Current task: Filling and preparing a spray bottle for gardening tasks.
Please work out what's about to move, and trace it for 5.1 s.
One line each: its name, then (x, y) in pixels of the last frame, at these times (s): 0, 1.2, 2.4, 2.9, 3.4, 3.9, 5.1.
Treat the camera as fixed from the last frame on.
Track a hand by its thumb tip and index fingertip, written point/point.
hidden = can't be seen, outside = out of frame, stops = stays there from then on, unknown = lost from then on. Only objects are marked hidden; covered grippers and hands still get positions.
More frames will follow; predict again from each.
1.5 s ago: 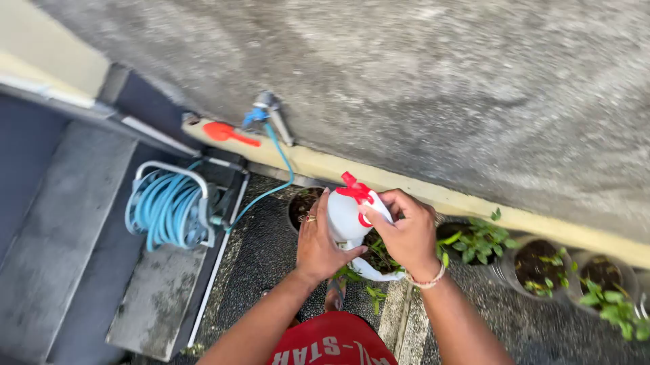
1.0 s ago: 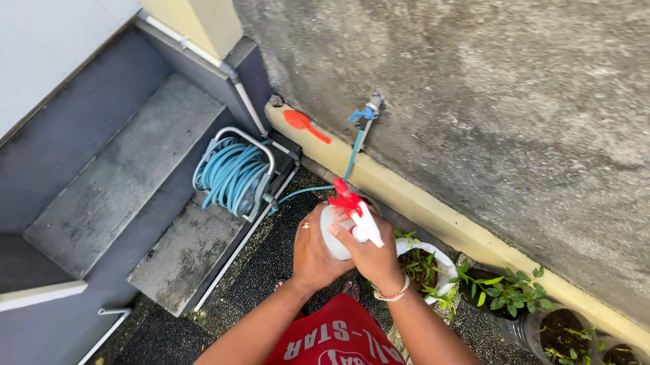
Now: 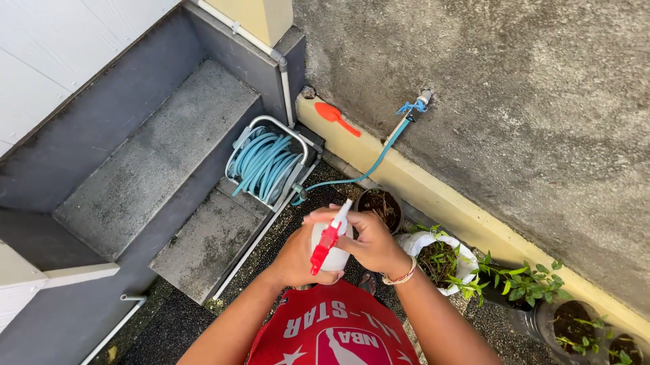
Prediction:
white translucent bottle body: (329, 253) (320, 209) (270, 207) (334, 205) (341, 184) (343, 168) (346, 145)
red and white trigger spray head with tube: (332, 233) (349, 165) (259, 178) (364, 182) (366, 170) (366, 148) (366, 132)
left hand: (338, 277)/(339, 218) (338, 230)/(308, 179) (285, 220)/(255, 177) (347, 223)/(329, 178) (350, 204)/(336, 158) (345, 185)/(338, 144) (345, 155)/(346, 131)
right hand: (326, 240)/(315, 221) (331, 188)/(328, 166) (363, 189)/(361, 185) (351, 205)/(359, 181) (353, 190)/(358, 172) (364, 158)/(368, 143) (365, 136)/(368, 132)

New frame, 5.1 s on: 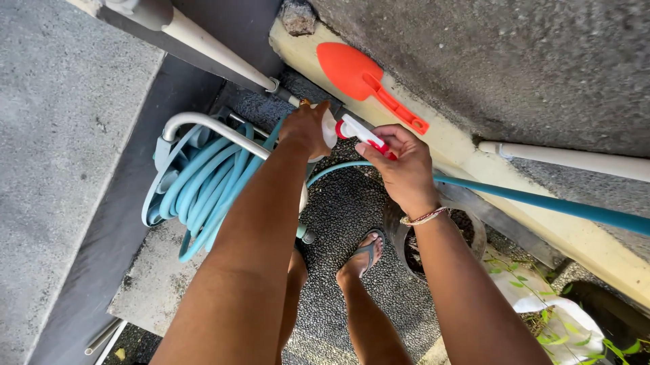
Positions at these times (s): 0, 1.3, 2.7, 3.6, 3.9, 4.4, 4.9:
white translucent bottle body: (327, 129) (322, 128) (287, 141) stops
red and white trigger spray head with tube: (364, 136) (378, 140) (365, 330) (370, 340) (371, 343) (377, 343) (393, 339)
chrome tap handle: (548, 321) (548, 321) (548, 321) outside outside outside outside
left hand: (325, 155)/(325, 101) (299, 144)/(313, 99) (366, 286)/(378, 272) (376, 300)/(387, 287) (376, 300)/(387, 287) (382, 301)/(392, 288) (401, 301)/(410, 288)
right hand: (361, 148)/(369, 136) (374, 153)/(383, 142) outside/(546, 347) outside/(615, 364) outside/(609, 364) (592, 310)/(603, 352) (585, 290)/(582, 322)

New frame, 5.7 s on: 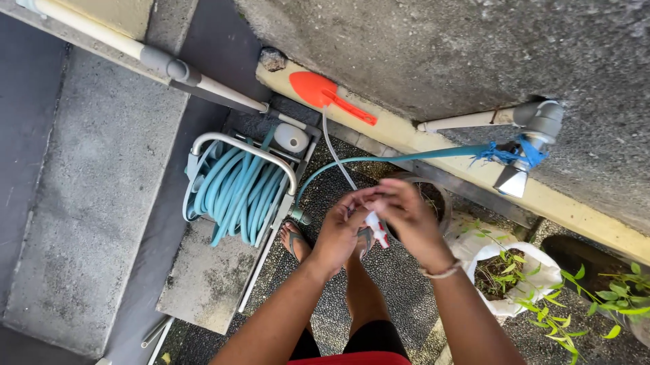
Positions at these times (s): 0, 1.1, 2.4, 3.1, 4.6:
red and white trigger spray head with tube: (375, 225) (359, 192) (365, 235) (424, 235) (479, 202)
light blue garden hose: (237, 189) (226, 183) (252, 164) (265, 163) (265, 154)
chrome tap handle: (511, 181) (511, 181) (511, 181) (511, 181) (492, 167)
left hand: (367, 211)/(374, 196) (253, 172)/(245, 167) (248, 173)/(243, 161) (260, 173)/(254, 165) (257, 167)/(252, 157)
right hand: (387, 196)/(390, 178) (348, 190)/(347, 177) (370, 209)/(353, 205) (402, 200)/(408, 198) (474, 179)/(479, 177)

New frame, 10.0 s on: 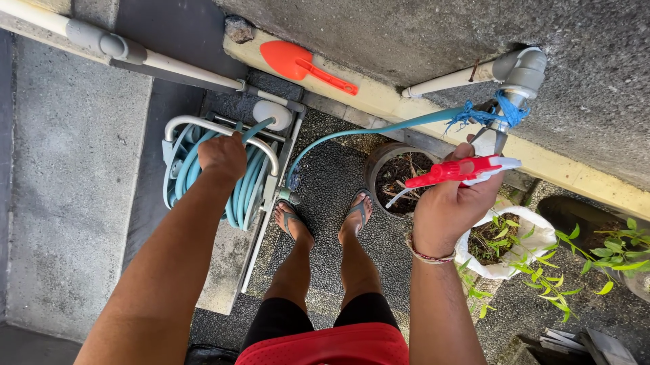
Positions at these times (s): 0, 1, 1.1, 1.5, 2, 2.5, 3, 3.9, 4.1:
red and white trigger spray head with tube: (465, 170) (465, 169) (465, 169) (465, 169) (471, 173) (487, 184) (499, 186) (520, 214) (564, 303)
right hand: (466, 156)/(476, 146) (466, 155)/(477, 144) (467, 156)/(476, 144) (468, 156)/(474, 146) (472, 155)/(473, 149) (482, 156)/(492, 147) (493, 155)/(491, 152) (515, 184)/(498, 181) (580, 318)/(544, 253)

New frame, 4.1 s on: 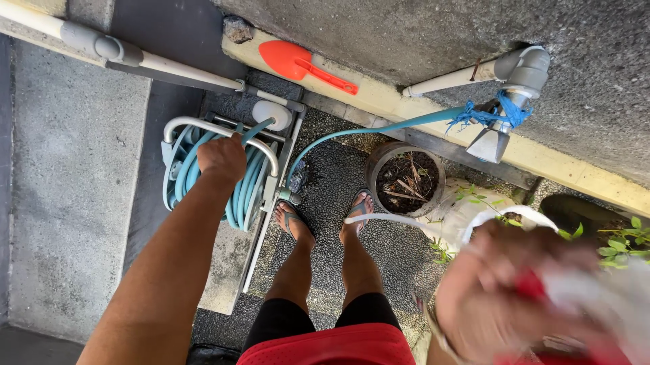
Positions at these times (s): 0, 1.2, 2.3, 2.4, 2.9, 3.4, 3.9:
red and white trigger spray head with tube: (574, 309) (543, 216) (520, 202) (520, 203) (528, 205) (531, 205) (527, 201)
right hand: (592, 326)/(553, 257) (511, 165)/(524, 166) (499, 155)/(506, 156) (502, 156)/(518, 155) (506, 152)/(497, 155) (511, 152)/(502, 150) (506, 154)/(529, 147)

